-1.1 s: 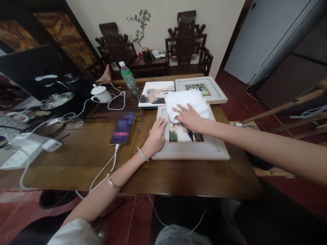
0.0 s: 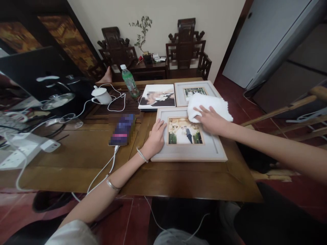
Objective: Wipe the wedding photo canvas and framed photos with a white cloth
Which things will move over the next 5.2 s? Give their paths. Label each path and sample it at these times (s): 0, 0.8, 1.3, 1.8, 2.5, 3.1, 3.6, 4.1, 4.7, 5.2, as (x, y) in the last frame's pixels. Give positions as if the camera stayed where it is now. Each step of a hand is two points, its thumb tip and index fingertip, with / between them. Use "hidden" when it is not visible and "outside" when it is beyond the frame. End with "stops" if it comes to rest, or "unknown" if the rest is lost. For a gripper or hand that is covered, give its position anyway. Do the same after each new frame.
white cloth: (208, 109) (206, 127) (207, 131) (201, 122) (203, 151) (199, 117) (193, 138) (198, 114) (186, 132) (188, 128)
left hand: (160, 134)/(168, 124) (160, 134)/(169, 124) (160, 135)/(168, 124) (160, 134)/(167, 124) (161, 134)/(167, 123) (162, 133)/(168, 123) (162, 133)/(167, 124) (162, 133)/(168, 123) (164, 132)/(168, 122) (167, 130)/(167, 122)
right hand: (206, 123)/(195, 120) (205, 144)/(189, 138) (207, 151)/(192, 144) (202, 137)/(186, 132) (203, 176)/(184, 167) (198, 133)/(185, 128) (191, 156)/(176, 150) (195, 131)/(183, 125) (184, 148)/(173, 146) (187, 145)/(174, 142)

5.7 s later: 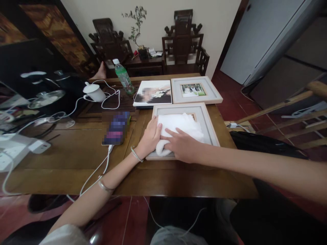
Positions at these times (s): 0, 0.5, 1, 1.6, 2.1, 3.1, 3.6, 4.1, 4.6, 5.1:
white cloth: (178, 132) (177, 116) (182, 134) (179, 122) (179, 119) (197, 110) (186, 142) (186, 123) (176, 122) (207, 103)
left hand: (160, 125)/(161, 117) (163, 127)/(161, 118) (163, 127)/(161, 117) (163, 127)/(161, 116) (162, 128)/(161, 117) (163, 128)/(161, 117) (163, 127)/(161, 117) (162, 127)/(161, 118) (159, 124)/(158, 114) (156, 133)/(162, 118)
right hand: (174, 149)/(166, 149) (176, 132)/(165, 129) (178, 154)/(169, 152) (178, 139)/(169, 138) (178, 134)/(166, 132) (195, 126)/(185, 125) (182, 163)/(169, 161) (186, 141)/(174, 138) (172, 138)/(165, 137) (200, 116)/(195, 116)

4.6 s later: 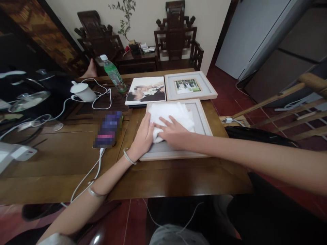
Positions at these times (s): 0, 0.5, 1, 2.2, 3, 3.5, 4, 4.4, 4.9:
white cloth: (171, 120) (202, 98) (196, 139) (196, 95) (183, 120) (187, 129) (170, 124) (192, 104) (179, 144)
left hand: (153, 123)/(151, 113) (151, 132)/(156, 116) (151, 132)/(156, 117) (153, 131)/(157, 117) (155, 128)/(156, 117) (156, 127)/(156, 116) (150, 120)/(148, 112) (157, 127)/(153, 114) (157, 127)/(153, 114)
right hand: (167, 137)/(160, 136) (195, 112)/(190, 113) (193, 159)/(180, 156) (194, 112)/(182, 110) (183, 136)/(168, 133) (184, 147)/(171, 142) (166, 141)/(158, 141) (191, 121)/(181, 119) (178, 167)/(162, 161)

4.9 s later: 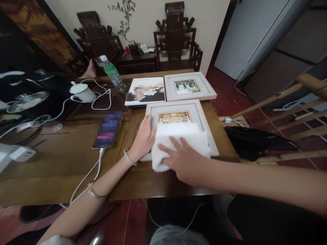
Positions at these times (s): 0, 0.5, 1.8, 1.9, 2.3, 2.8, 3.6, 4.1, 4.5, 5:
white cloth: (179, 144) (179, 111) (199, 148) (198, 147) (196, 107) (201, 145) (206, 156) (197, 108) (200, 155) (198, 104)
right hand: (178, 168)/(162, 161) (181, 130)/(169, 128) (198, 176)/(182, 167) (195, 173)/(178, 165) (200, 122)/(186, 119) (202, 171)/(185, 161) (203, 181)/(190, 175) (204, 122)/(189, 122) (215, 180)/(185, 170) (207, 117)/(189, 116)

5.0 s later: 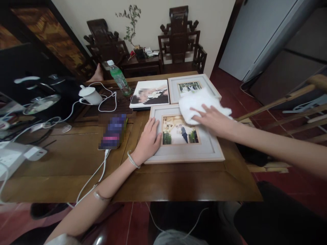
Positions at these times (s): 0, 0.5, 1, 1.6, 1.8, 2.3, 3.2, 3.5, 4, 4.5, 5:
white cloth: (202, 107) (202, 145) (198, 120) (194, 122) (195, 108) (186, 155) (176, 152) (173, 120) (177, 124) (204, 138) (203, 140)
left hand: (161, 133)/(161, 120) (162, 134)/(161, 120) (162, 134)/(161, 121) (162, 133)/(161, 121) (162, 134)/(161, 121) (161, 135)/(161, 121) (153, 124)/(157, 118) (155, 126)/(156, 116) (159, 130)/(159, 118) (156, 134)/(162, 121) (154, 136)/(163, 124)
right hand: (211, 120)/(192, 118) (208, 167)/(184, 160) (198, 140)/(185, 134) (194, 140)/(179, 134) (195, 126)/(184, 120) (188, 177)/(172, 167) (174, 176)/(162, 170) (171, 135)/(164, 134) (173, 143)/(161, 138) (202, 157)/(190, 160) (198, 164)/(187, 163)

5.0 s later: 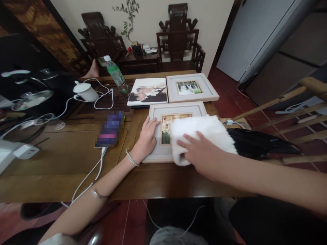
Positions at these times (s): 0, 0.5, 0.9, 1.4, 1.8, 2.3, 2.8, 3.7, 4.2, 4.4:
white cloth: (201, 138) (223, 121) (219, 129) (179, 124) (179, 104) (220, 129) (191, 108) (185, 119) (190, 144) (179, 146)
left hand: (152, 134)/(162, 123) (153, 132)/(163, 127) (153, 132)/(162, 122) (157, 126)/(158, 117) (155, 131)/(158, 116) (153, 132)/(159, 117) (153, 133)/(160, 119) (153, 134)/(161, 119) (157, 128)/(159, 118) (155, 123)/(158, 117)
right hand: (195, 162)/(186, 161) (218, 135)/(206, 138) (214, 145)/(200, 146) (175, 141)/(168, 140) (173, 118)/(169, 116) (209, 146)/(200, 145) (195, 123)/(178, 121) (187, 135)/(172, 131) (188, 167)/(169, 158) (178, 168)/(164, 163)

